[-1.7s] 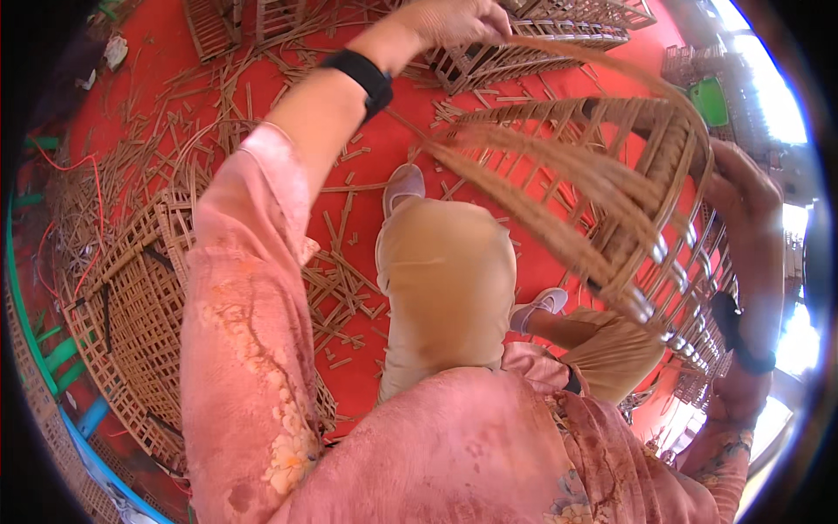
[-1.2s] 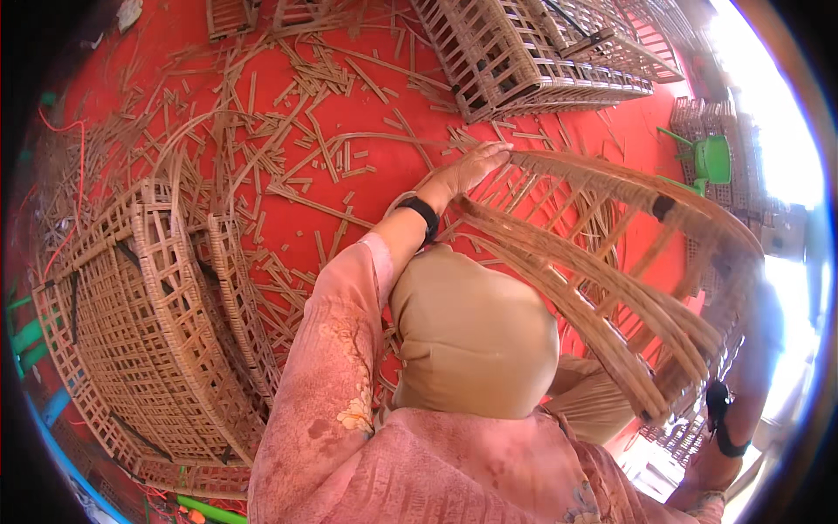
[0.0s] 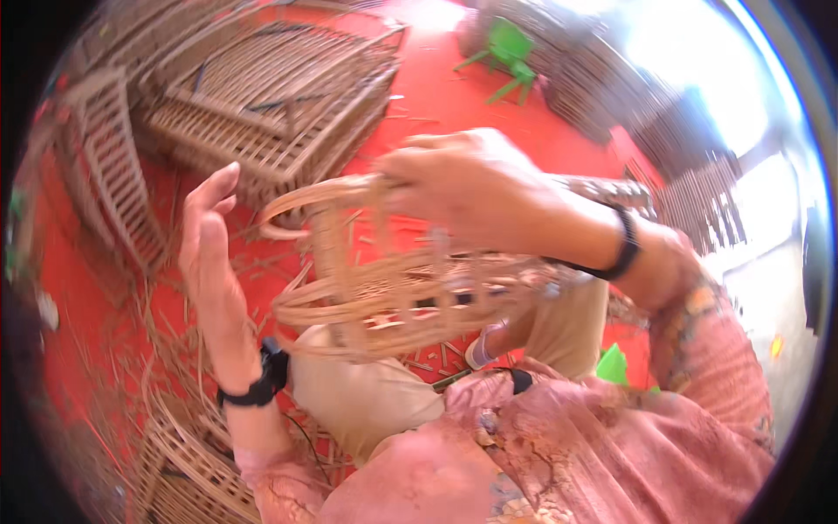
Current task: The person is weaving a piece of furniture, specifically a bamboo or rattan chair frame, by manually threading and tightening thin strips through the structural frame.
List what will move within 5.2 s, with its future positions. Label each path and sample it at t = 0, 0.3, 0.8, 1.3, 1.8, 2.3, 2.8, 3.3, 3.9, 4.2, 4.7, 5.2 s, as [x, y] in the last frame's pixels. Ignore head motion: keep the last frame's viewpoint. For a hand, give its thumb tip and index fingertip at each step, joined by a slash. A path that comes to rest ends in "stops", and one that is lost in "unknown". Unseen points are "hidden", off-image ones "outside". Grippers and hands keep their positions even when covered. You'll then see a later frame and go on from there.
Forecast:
woven rattan frame: [432, 269] [544, 241] [519, 225] [560, 252] [501, 270] [503, 298] [489, 302] [534, 253] [476, 287] [429, 284] [431, 293] [423, 298]
thin rattan weaving strips: [314, 295] [443, 277] [581, 256] [641, 246] [611, 234] [504, 256] [443, 269] [542, 244] hidden hidden hidden hidden
left hand: [213, 213]/[229, 174] [342, 226]/[313, 182] [339, 183]/[315, 147] [464, 138]/[436, 94] [527, 193]/[477, 186] [538, 197]/[478, 198] [502, 144]/[427, 129] [530, 170]/[492, 174] [348, 156]/[345, 151] [233, 163]/[240, 149] [216, 152]/[215, 164] [215, 160]/[209, 177]
right hand: [399, 212]/[395, 196] [516, 241]/[510, 176] [616, 199]/[609, 191] [638, 254]/[619, 251] [626, 222]/[615, 222] [545, 237]/[543, 241] [483, 256]/[482, 263] [583, 255]/[578, 265] [635, 264]/[621, 230] [520, 231]/[503, 191] [367, 228]/[372, 208] [346, 241]/[368, 227]

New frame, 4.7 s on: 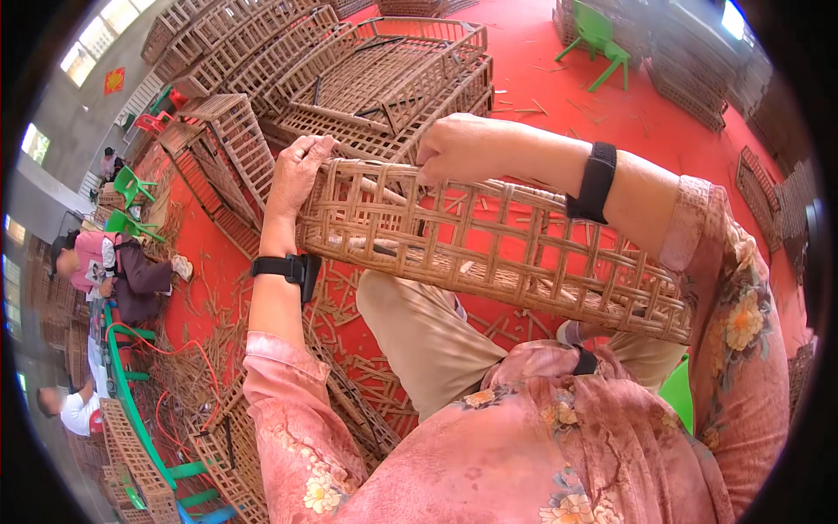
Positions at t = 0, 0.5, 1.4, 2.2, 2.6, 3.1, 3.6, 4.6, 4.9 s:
woven rattan frame: [491, 242] [481, 244] [510, 246] [558, 230] [592, 232] [597, 231] [557, 224] [544, 238] [544, 238]
left hand: [331, 138]/[334, 146] [331, 143]/[330, 155] [387, 153]/[388, 140] [478, 165]/[491, 150] [569, 182]/[578, 163] [575, 183]/[577, 170] [509, 171]/[518, 153] [496, 168]/[502, 149] [444, 176]/[460, 157]
right hand: [426, 182]/[439, 171] [414, 192]/[438, 186] [462, 196]/[472, 185] [698, 153]/[686, 129] [712, 250]/[707, 239] [704, 226]/[702, 211] [637, 185]/[632, 165] [573, 204]/[565, 181] [616, 226]/[612, 203]

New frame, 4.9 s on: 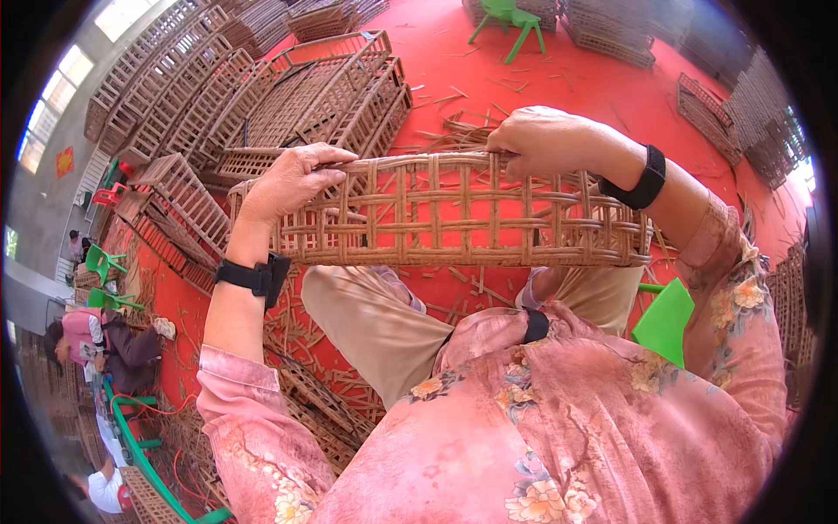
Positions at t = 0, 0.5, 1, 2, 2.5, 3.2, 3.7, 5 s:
woven rattan frame: [445, 210] [465, 211] [493, 209] [520, 204] [513, 211] [473, 205] [440, 216] [395, 199]
left hand: [340, 180]/[352, 160] [332, 172]/[342, 158] [502, 167]/[505, 144] [553, 161]/[558, 142] [573, 165]/[574, 153] [568, 161]/[573, 158] [344, 130]/[347, 115] [217, 169]/[209, 160]
right hand: [514, 176]/[508, 156] [516, 154]/[499, 137] [567, 174]/[558, 152] [611, 178]/[600, 156] [606, 171]/[593, 158] [635, 152]/[631, 162] [648, 168]/[643, 150] [646, 160]/[638, 145]

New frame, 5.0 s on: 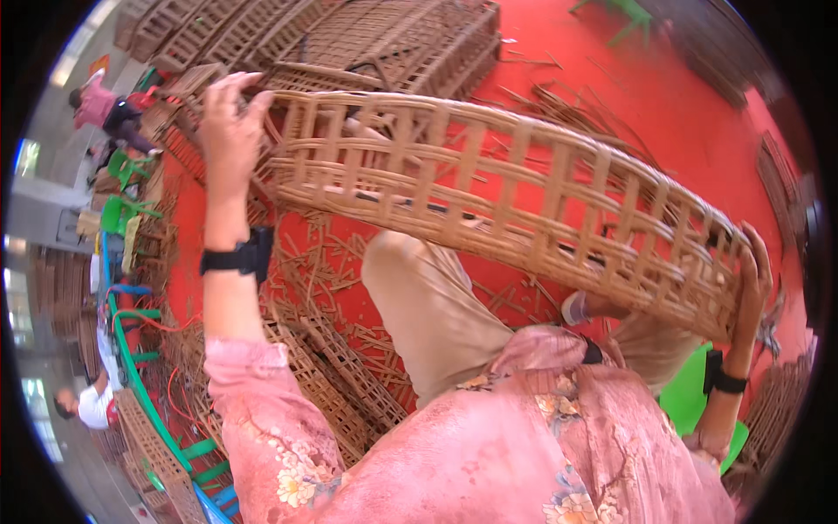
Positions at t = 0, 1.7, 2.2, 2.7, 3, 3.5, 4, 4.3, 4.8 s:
woven rattan frame: [511, 196] [566, 148] [719, 158] [650, 191] [648, 203] [652, 216] [651, 216] [638, 195] [638, 195]
thin rattan weaving strips: hidden [683, 168] [776, 140] [643, 200] [641, 212] [644, 244] [650, 252] [666, 274] [643, 247]
left hand: [265, 91]/[257, 77] [719, 249]/[732, 229] [724, 149]/[720, 86] [492, 220]/[486, 196] [488, 255]/[487, 230] [526, 213]/[535, 178] [559, 267]/[564, 242] [287, 168]/[303, 146] [325, 268]/[341, 290]
right hand: [748, 248]/[744, 225] [627, 219]/[614, 210] [779, 197]/[772, 183] [717, 233]/[715, 220] [725, 253]/[717, 240] [726, 268]/[719, 257] [725, 272]/[717, 261] stops

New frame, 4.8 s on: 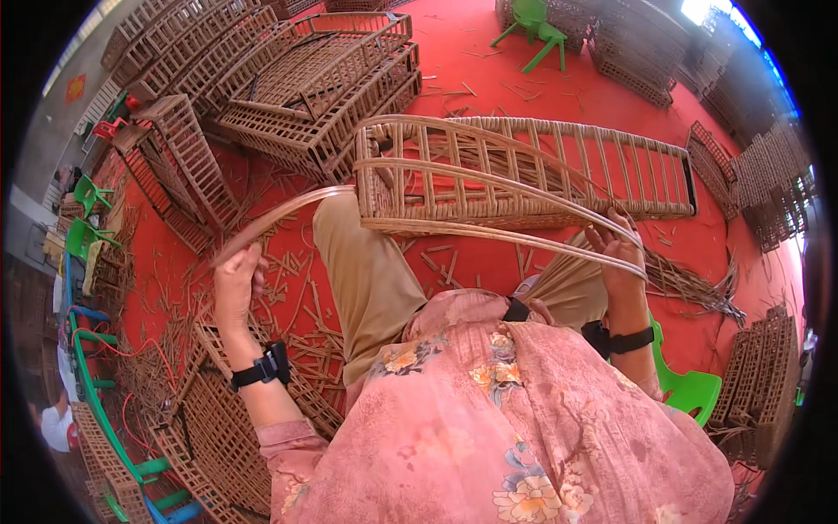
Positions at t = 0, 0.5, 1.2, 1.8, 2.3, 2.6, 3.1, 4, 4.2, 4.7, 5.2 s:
woven rattan frame: [524, 173] [518, 176] [515, 175] [533, 179] [541, 172] [525, 172] stops
thin rattan weaving strips: [504, 190] [520, 205] [519, 218] [577, 198] [665, 217] [676, 191] [565, 192] [424, 189] [435, 226] [417, 250] [414, 256]
left hand: [247, 236]/[261, 262] [436, 119]/[434, 95] [150, 183]/[167, 201] [452, 161]/[453, 132] [595, 199]/[575, 221] [531, 103]/[514, 130] [269, 193]/[265, 202] [417, 217]/[422, 234] [413, 245]/[415, 269] [392, 266]/[394, 287] [392, 279]/[390, 304]
right hand: [618, 216]/[612, 212] [614, 230]/[611, 218] [619, 246]/[620, 220] [738, 242]/[681, 175] [746, 205]/[731, 173] [758, 229]/[753, 221] [656, 171]/[620, 178] [420, 266]/[403, 253] [457, 225]/[448, 213] [446, 217]/[427, 217] [443, 235]/[421, 216]

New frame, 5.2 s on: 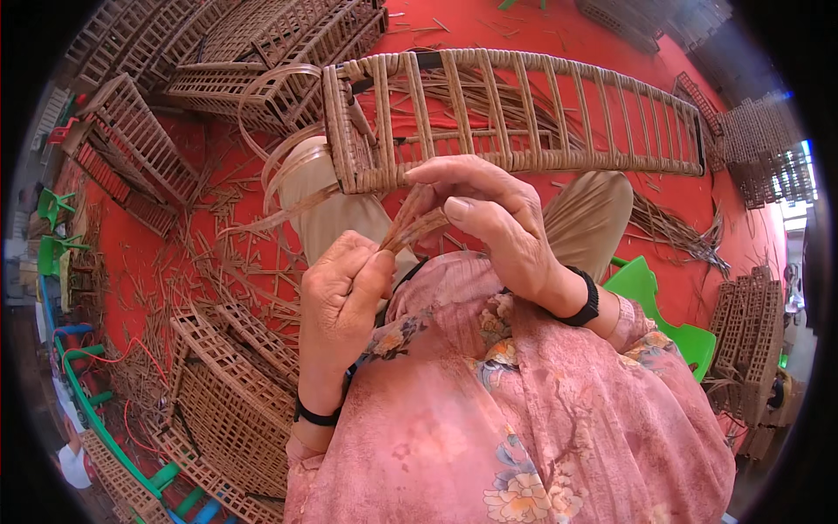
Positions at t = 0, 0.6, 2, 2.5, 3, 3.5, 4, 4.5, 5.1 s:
woven rattan frame: [517, 115] [517, 115] [517, 115] [535, 106] [530, 114] [528, 123] [519, 126] stops
thin rattan weaving strips: [409, 225] [422, 233] [380, 220] [333, 175] [333, 164] [322, 168] [330, 159] [348, 151] [416, 127]
left hand: [382, 254]/[382, 283] [393, 263]/[399, 290] [366, 244]/[366, 231] [317, 216]/[301, 183] [322, 197]/[312, 163] [343, 200]/[335, 166] [304, 165]/[315, 150] [328, 156]/[342, 145] [392, 128]/[396, 113]
right hand: [448, 199]/[415, 175] [450, 216]/[435, 187] [398, 210]/[397, 181] [365, 132]/[375, 85] [366, 146]/[361, 77] [374, 149]/[362, 78] [367, 156]/[368, 88] [383, 136]/[373, 94] [453, 126]/[434, 84]

